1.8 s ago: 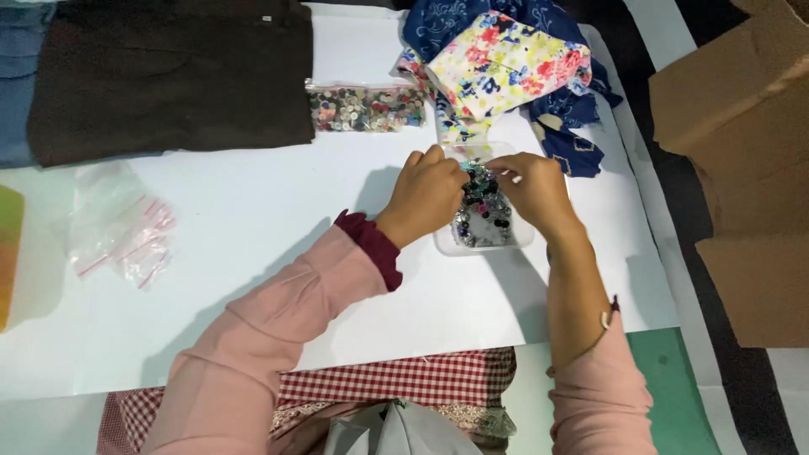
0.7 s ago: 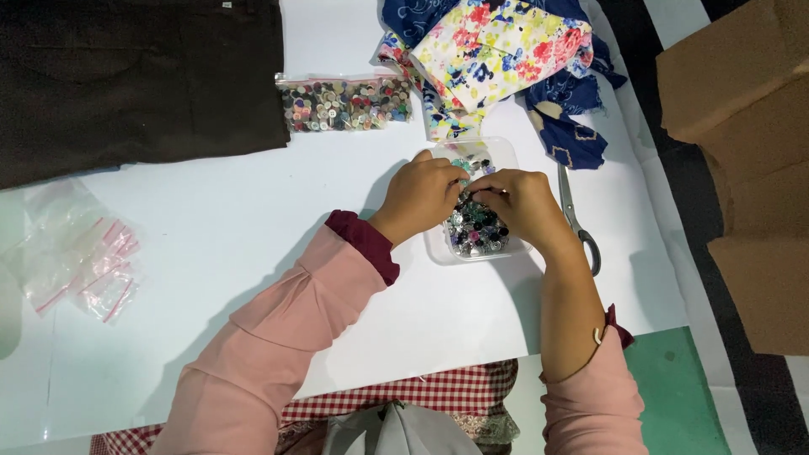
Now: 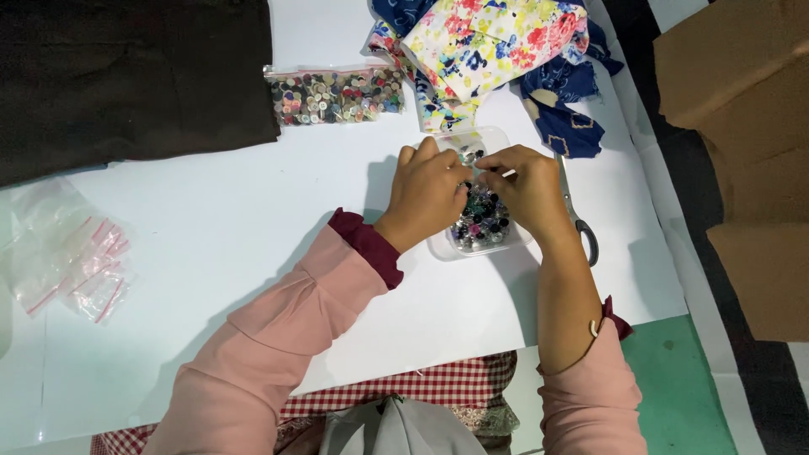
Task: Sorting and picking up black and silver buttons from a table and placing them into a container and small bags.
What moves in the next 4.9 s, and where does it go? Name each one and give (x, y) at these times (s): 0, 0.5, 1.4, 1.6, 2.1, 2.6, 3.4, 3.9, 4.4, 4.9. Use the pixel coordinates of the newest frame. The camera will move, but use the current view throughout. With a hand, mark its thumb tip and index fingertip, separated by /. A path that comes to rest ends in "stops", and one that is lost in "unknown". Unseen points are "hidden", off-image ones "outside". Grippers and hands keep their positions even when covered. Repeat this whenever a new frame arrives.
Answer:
black round button: hidden hidden (392, 183) (330, 197) (307, 194) stops
black round button: hidden hidden (478, 156) (436, 165) (323, 189) stops
left hand: (461, 188)/(466, 180) (460, 199)/(461, 192) (390, 189)/(392, 181) (327, 202)/(330, 194) (305, 201)/(302, 191) (307, 201)/(304, 186) (439, 220)/(444, 213) (445, 192)/(444, 214) (467, 192)/(466, 191) (336, 207)/(331, 204)
right hand: (484, 178)/(479, 165) (484, 179)/(477, 159) (486, 157)/(485, 144) (432, 171)/(427, 152) (328, 193)/(312, 162) (328, 197)/(309, 168) (488, 173)/(476, 159) (476, 187)/(469, 178) (480, 181)/(471, 166) (470, 166)/(461, 159)

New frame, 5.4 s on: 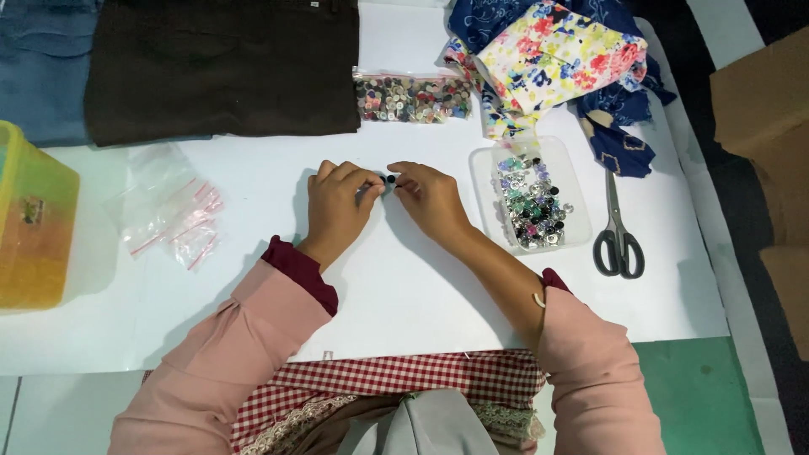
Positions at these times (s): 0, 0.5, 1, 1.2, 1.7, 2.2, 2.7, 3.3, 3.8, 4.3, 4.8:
black round button: hidden hidden hidden hidden hidden hidden hidden hidden (519, 214) (374, 188) (382, 194)
black round button: hidden hidden hidden hidden hidden hidden hidden hidden (549, 187) (428, 203) (392, 194)
left hand: (380, 186)/(377, 187) (378, 194)/(377, 184) (392, 198)/(395, 189) (432, 213)/(439, 208) (527, 219)/(533, 217) (523, 206)/(518, 211) (528, 204)/(532, 211) (530, 204)/(521, 214) (528, 218)/(527, 206) (375, 195)/(375, 184) (383, 200)/(382, 189)
right hand: (401, 191)/(392, 168) (398, 191)/(391, 158) (423, 181)/(414, 155) (495, 176)/(488, 155) (555, 220)/(550, 204) (547, 207)/(544, 196) (548, 202)/(546, 190) (552, 198)/(547, 186) (552, 192)/(555, 180) (428, 210)/(430, 198) (399, 196)/(397, 190)

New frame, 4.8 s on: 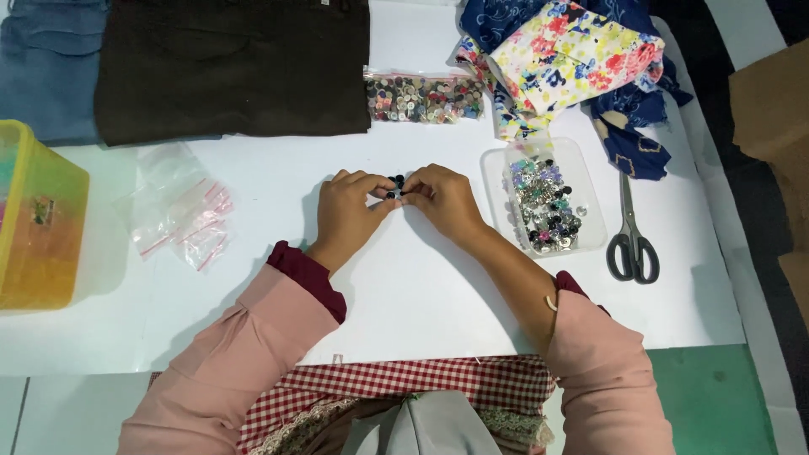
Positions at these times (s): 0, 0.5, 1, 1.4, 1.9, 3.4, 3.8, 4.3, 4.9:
left hand: (391, 201)/(391, 189) (388, 199)/(386, 184) (458, 227)/(462, 220) (552, 196)/(559, 195) (552, 188)/(555, 193) (388, 208)/(385, 205) (387, 211)/(384, 200) (222, 226)/(215, 216) (147, 258)/(123, 223)
right hand: (408, 197)/(406, 190) (413, 195)/(408, 191) (540, 161)/(535, 154) (578, 197)/(576, 184) (576, 196)/(571, 188) (408, 206)/(410, 198) (405, 207)/(409, 193) (290, 225)/(283, 220) (164, 232)/(147, 231)

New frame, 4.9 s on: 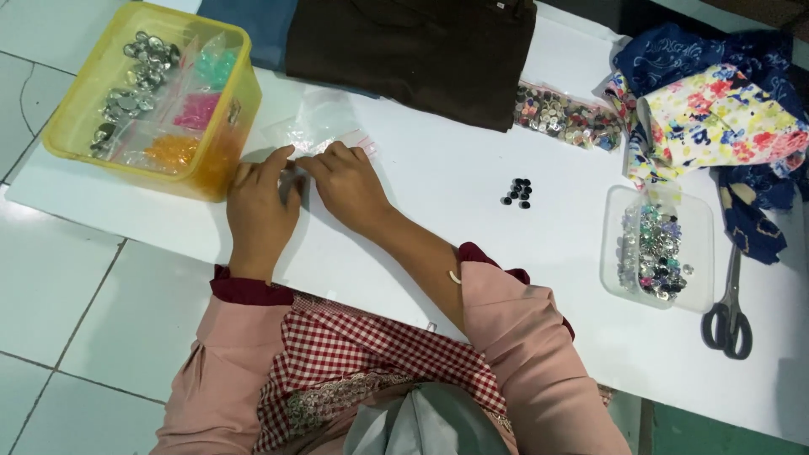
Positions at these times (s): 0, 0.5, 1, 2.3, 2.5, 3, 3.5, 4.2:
small clear zip bag: (298, 164) (322, 188) (495, 169) (507, 176) (510, 170) (509, 173) stops
left hand: (291, 188)/(289, 151) (307, 173)/(309, 172) (488, 171)/(487, 168) (528, 192)/(530, 150) (529, 185)/(524, 150) (527, 185)/(519, 155) (527, 186)/(519, 153) (533, 190)/(520, 154)
right hand: (314, 170)/(302, 164) (334, 169)/(315, 158) (516, 156)/(507, 142) (529, 177)/(518, 166) (536, 161)/(532, 150) (533, 182)/(522, 176) (541, 176)/(535, 165) (544, 164)/(542, 146)

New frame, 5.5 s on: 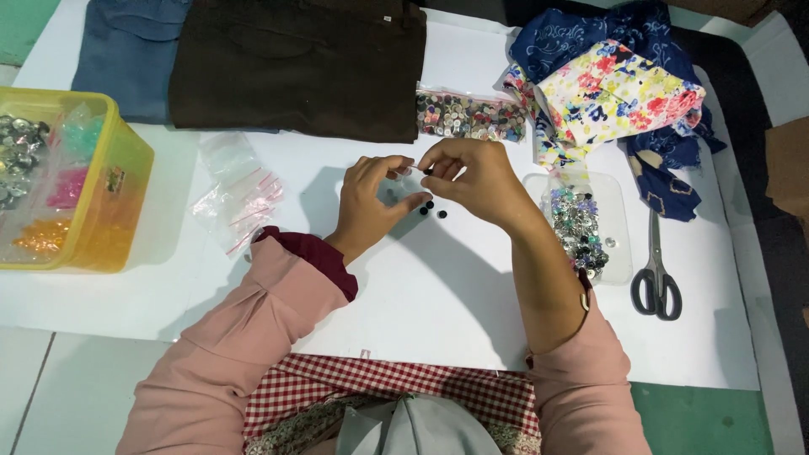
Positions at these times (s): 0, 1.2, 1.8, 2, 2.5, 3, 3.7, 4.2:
black round button: (430, 205) (430, 196) (439, 159) (423, 165) hidden hidden hidden hidden
black round button: (423, 211) (423, 211) (423, 211) (423, 211) (423, 211) (423, 211) (423, 151) hidden
left hand: (427, 197)/(411, 166) (423, 189)/(404, 162) (423, 190)/(405, 162) (428, 191)/(407, 164) (425, 187)/(405, 161) (420, 181)/(402, 158) (427, 188)/(406, 161) (420, 182)/(406, 163)
right hand: (429, 181)/(422, 166) (436, 204)/(426, 190) (444, 165)/(435, 150) (427, 172)/(413, 155) (445, 163)/(436, 145) (426, 222)/(422, 204) (422, 158)/(419, 140) (427, 166)/(407, 154)

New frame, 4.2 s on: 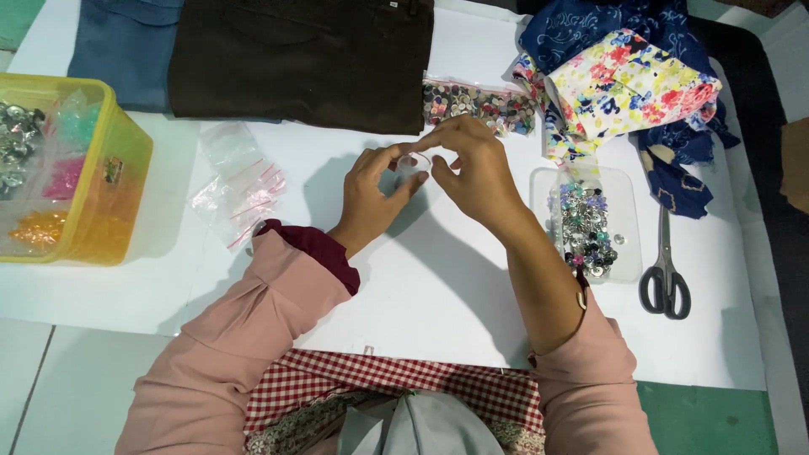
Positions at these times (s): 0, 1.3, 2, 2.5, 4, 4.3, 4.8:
small clear zip bag: (408, 171) (309, 200) outside outside hidden hidden hidden
left hand: (426, 175)/(411, 155) (328, 214)/(323, 200) outside outside (581, 248)/(585, 241) (577, 247)/(575, 247) (583, 243)/(582, 236)
right hand: (434, 159)/(413, 146) (327, 179)/(326, 146) outside (34, 225)/(42, 239) (620, 240)/(605, 227) (599, 252)/(595, 237) (601, 243)/(598, 232)

